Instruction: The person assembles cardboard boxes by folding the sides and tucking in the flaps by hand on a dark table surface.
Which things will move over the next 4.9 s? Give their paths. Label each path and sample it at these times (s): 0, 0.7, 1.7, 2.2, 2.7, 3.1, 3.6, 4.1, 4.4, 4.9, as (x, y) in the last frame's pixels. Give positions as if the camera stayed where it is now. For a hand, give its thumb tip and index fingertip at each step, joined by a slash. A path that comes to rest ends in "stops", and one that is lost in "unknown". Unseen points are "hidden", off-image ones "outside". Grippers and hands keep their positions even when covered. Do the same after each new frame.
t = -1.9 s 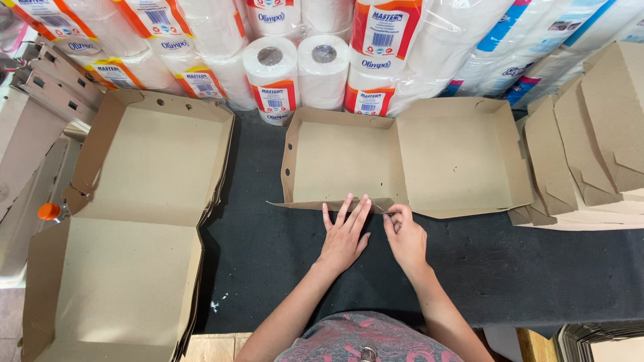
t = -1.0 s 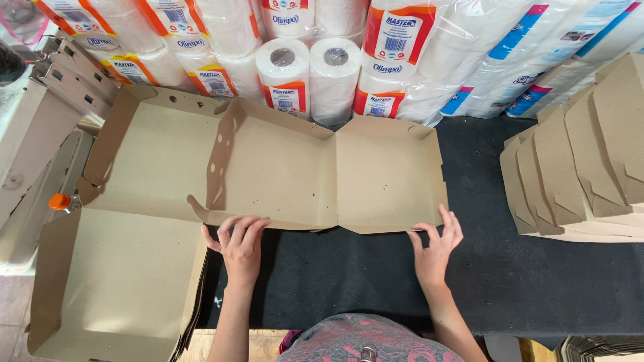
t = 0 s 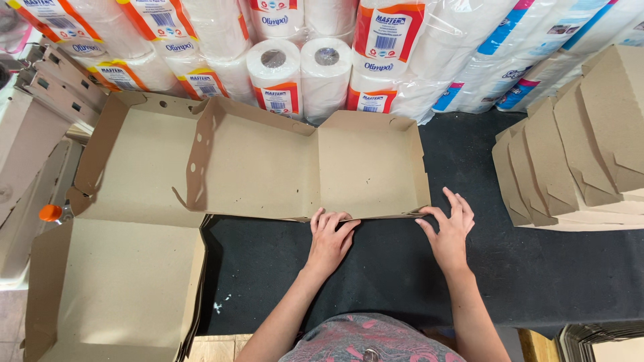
brown cardboard pizza box: (315, 169) (315, 168) (336, 184) (361, 193) (366, 190) (336, 131) (307, 169) (301, 168) (303, 167) (324, 160)
left hand: (350, 229)/(358, 221) (347, 228)/(356, 219) (378, 257)/(383, 244) (365, 144)/(372, 133) (367, 123)/(376, 99) (236, 103)/(245, 78) (232, 217)/(225, 200) (316, 230)/(320, 222) (310, 221)/(316, 215) (334, 210)/(337, 206)
right hand: (417, 218)/(423, 210) (423, 215)/(416, 213) (409, 215)/(420, 207) (438, 222)/(455, 203) (452, 219)/(473, 194) (480, 220)/(484, 211) (365, 243)/(364, 218) (375, 227)/(372, 225) (376, 227)/(372, 225) (399, 218)/(396, 217)

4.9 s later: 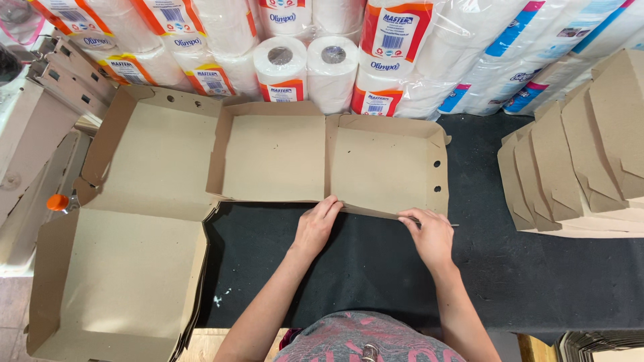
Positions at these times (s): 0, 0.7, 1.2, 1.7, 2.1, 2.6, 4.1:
brown cardboard pizza box: (327, 159) (336, 160) (355, 171) (356, 174) (354, 176) (353, 173) (357, 185)
left hand: (335, 209)/(339, 205) (345, 212)/(348, 213) (332, 236)/(331, 237) (257, 211)/(258, 211) (254, 207)/(258, 207) (232, 191)/(242, 195) (221, 208)/(229, 192)
right hand: (401, 219)/(398, 217) (412, 218)/(409, 217) (447, 227)/(444, 223) (327, 225)/(321, 206) (326, 206)/(319, 205) (324, 224)/(311, 218) (424, 156)/(439, 138)

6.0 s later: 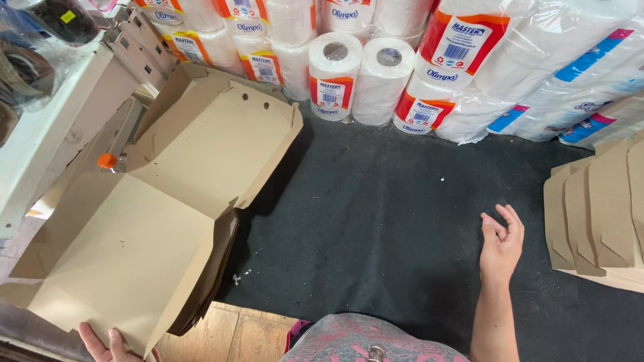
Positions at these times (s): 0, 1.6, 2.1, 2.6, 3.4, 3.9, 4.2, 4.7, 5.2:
brown cardboard pizza box: (638, 196) (638, 196) outside outside (407, 158) (411, 155) (408, 160) stops
left hand: (151, 335)/(119, 328) (287, 253)/(280, 221) (285, 247)/(284, 219) (280, 239)/(282, 219) (395, 204)/(402, 170) (393, 197)/(401, 177) (407, 216)/(393, 202) (403, 219)/(411, 191) (401, 224)/(417, 202)

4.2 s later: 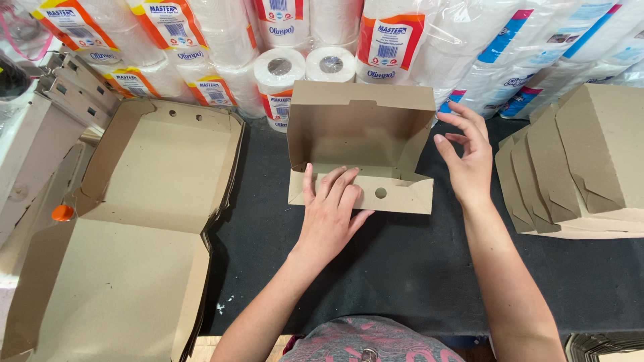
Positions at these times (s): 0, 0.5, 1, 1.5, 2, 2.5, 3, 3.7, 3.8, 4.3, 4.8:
brown cardboard pizza box: (360, 156) (357, 158) (358, 159) (356, 161) (357, 161) (358, 162) (355, 163) (359, 177) (367, 178) (428, 169) (394, 174)
left hand: (372, 208)/(355, 198) (369, 213)/(370, 185) (368, 217)/(378, 194) (365, 220)/(376, 193) (360, 219)/(369, 190) (301, 192)/(301, 199) (307, 197)/(310, 173) (324, 242)/(318, 237) (319, 247)/(313, 241) (364, 236)/(361, 231) (358, 238)/(368, 213)
right hand: (436, 134)/(440, 116) (416, 188)/(413, 182) (408, 197)/(409, 198) (445, 192)/(439, 198) (403, 226)/(427, 203) (406, 228)/(421, 209) (406, 228)/(421, 210) (411, 152)/(427, 139) (427, 153)/(440, 150) (492, 214)/(498, 201) (443, 215)/(433, 204)

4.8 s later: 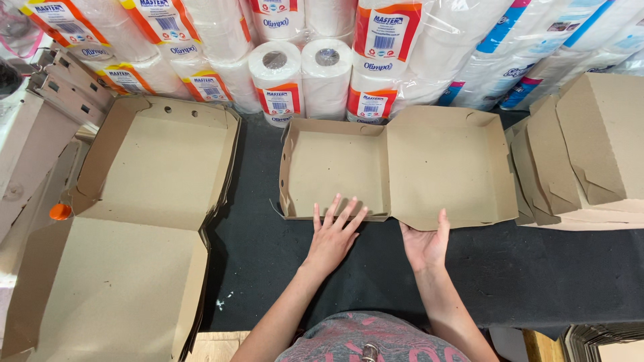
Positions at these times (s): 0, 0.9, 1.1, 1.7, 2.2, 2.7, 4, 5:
brown cardboard pizza box: (390, 169) (390, 166) (390, 165) (389, 165) (392, 166) (366, 175) (327, 175) (330, 182)
left hand: (356, 233)/(366, 208) (353, 228)/(367, 205) (354, 228)/(367, 204) (357, 225)/(370, 205) (364, 209)/(361, 214) (325, 224)/(325, 223) (357, 236)/(367, 226) (351, 203)/(345, 200)
right hand: (442, 210)/(431, 198) (371, 218)/(369, 218) (373, 217)/(370, 216) (374, 221)/(370, 218) (384, 221)/(378, 216) (421, 229)/(431, 212) (419, 224)/(418, 220) (445, 226)/(451, 200)

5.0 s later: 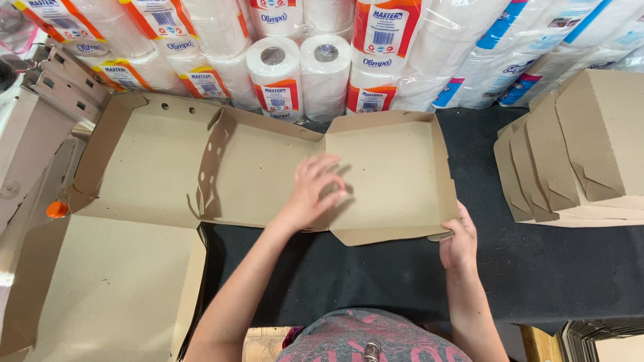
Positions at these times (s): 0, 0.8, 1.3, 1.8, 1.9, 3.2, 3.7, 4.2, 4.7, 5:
brown cardboard pizza box: (328, 179) (356, 158) (304, 113) (323, 167) (326, 162) (348, 157) (369, 173) stops
left hand: (349, 199)/(343, 196) (349, 108)/(364, 95) (226, 180)/(220, 128) (289, 217)/(275, 198) (305, 210)/(293, 192) (356, 214)/(355, 214) (293, 228)/(296, 228) (273, 214)/(275, 212) stops
right hand: (442, 223)/(448, 196) (533, 219)/(521, 180) (456, 229)/(446, 198) (370, 240)/(371, 233) (378, 233)/(380, 228) (428, 218)/(427, 216) (449, 226)/(447, 223) (339, 222)/(327, 215) (336, 217)/(326, 216) (337, 212)/(330, 212)

